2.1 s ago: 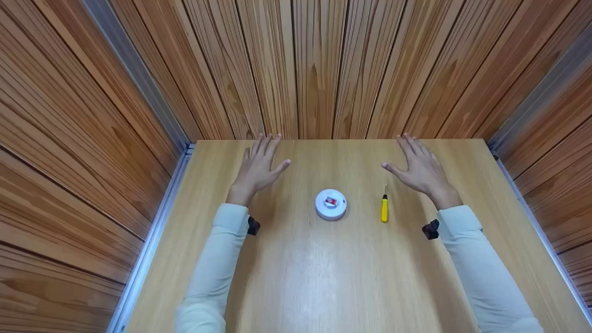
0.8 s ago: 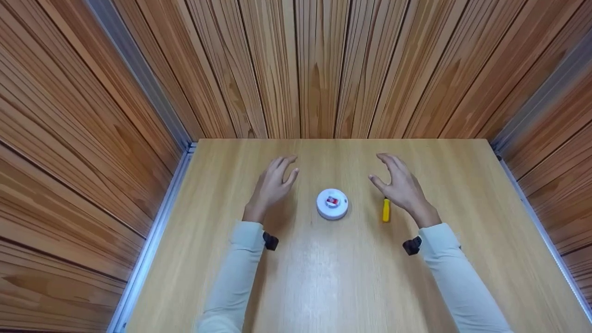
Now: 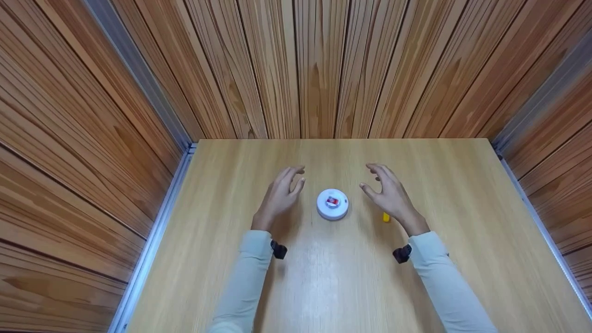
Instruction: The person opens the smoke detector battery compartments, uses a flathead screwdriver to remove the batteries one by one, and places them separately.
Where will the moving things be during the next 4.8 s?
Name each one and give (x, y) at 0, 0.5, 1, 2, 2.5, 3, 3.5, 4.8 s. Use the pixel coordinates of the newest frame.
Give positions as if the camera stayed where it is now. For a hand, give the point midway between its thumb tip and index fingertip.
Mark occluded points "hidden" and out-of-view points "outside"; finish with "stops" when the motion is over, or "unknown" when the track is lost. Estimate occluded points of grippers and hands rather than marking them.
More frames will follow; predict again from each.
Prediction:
left hand: (309, 173) (316, 182) (323, 191) (331, 206) (331, 205) (332, 204) (332, 203) (331, 196)
right hand: (368, 176) (362, 183) (356, 192) (347, 204) (347, 206) (348, 207) (349, 205) (350, 199)

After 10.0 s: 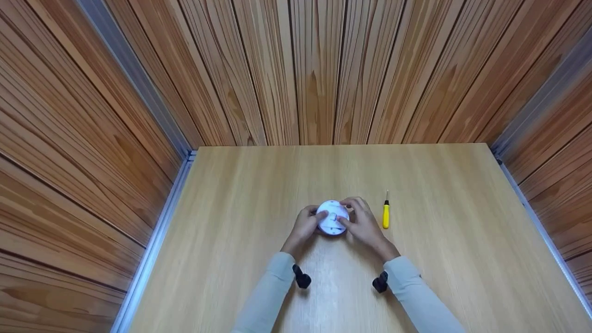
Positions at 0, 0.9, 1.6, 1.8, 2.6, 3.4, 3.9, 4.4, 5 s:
white battery cover plate: (334, 217) (334, 218) (337, 215) (338, 214) (351, 207) (364, 197) (376, 194) (389, 194) (403, 194)
right hand: (343, 211) (336, 218) (339, 214) (342, 211) (358, 200) (374, 192) (387, 190) (400, 190) (414, 189)

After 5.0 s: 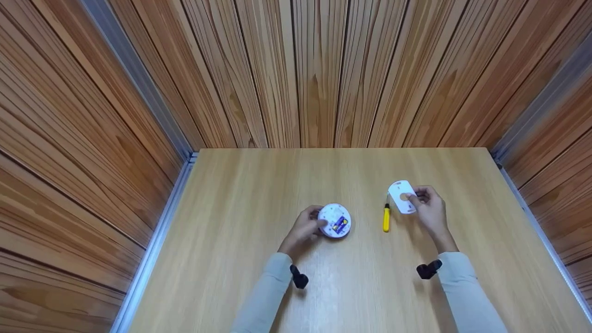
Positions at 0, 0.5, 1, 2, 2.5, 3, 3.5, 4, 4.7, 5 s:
white battery cover plate: (403, 197) (412, 198) (417, 202) (423, 211) stops
right hand: (415, 193) (424, 193) (430, 197) (435, 208) (436, 211) (437, 214) (434, 212) (410, 207) (395, 212) (392, 213)

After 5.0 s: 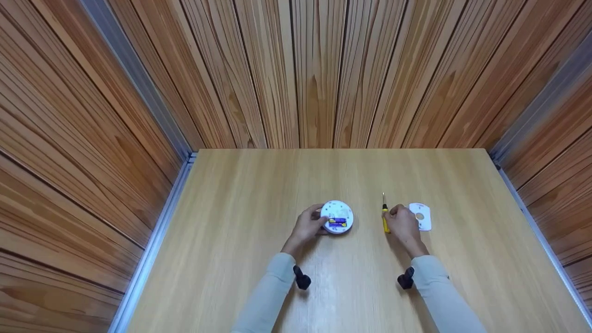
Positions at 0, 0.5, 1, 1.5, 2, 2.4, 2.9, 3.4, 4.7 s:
yellow-handled screwdriver: (385, 214) (381, 212) (375, 213) (370, 219) stops
right hand: (391, 214) (386, 217) (379, 216) (368, 219) (365, 223) stops

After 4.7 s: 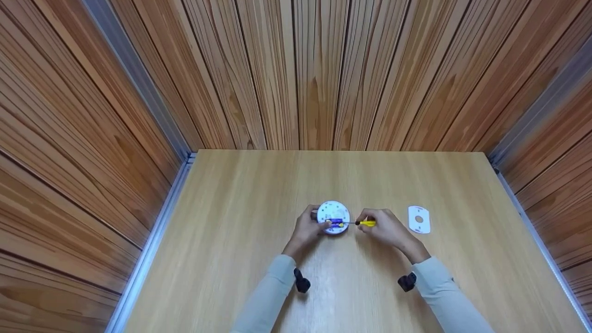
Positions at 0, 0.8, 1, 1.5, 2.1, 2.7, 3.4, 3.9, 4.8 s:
round white smoke detector: (333, 217) (334, 218) (334, 217) (333, 217) (331, 219) (328, 223) (326, 229) (330, 222) (333, 225)

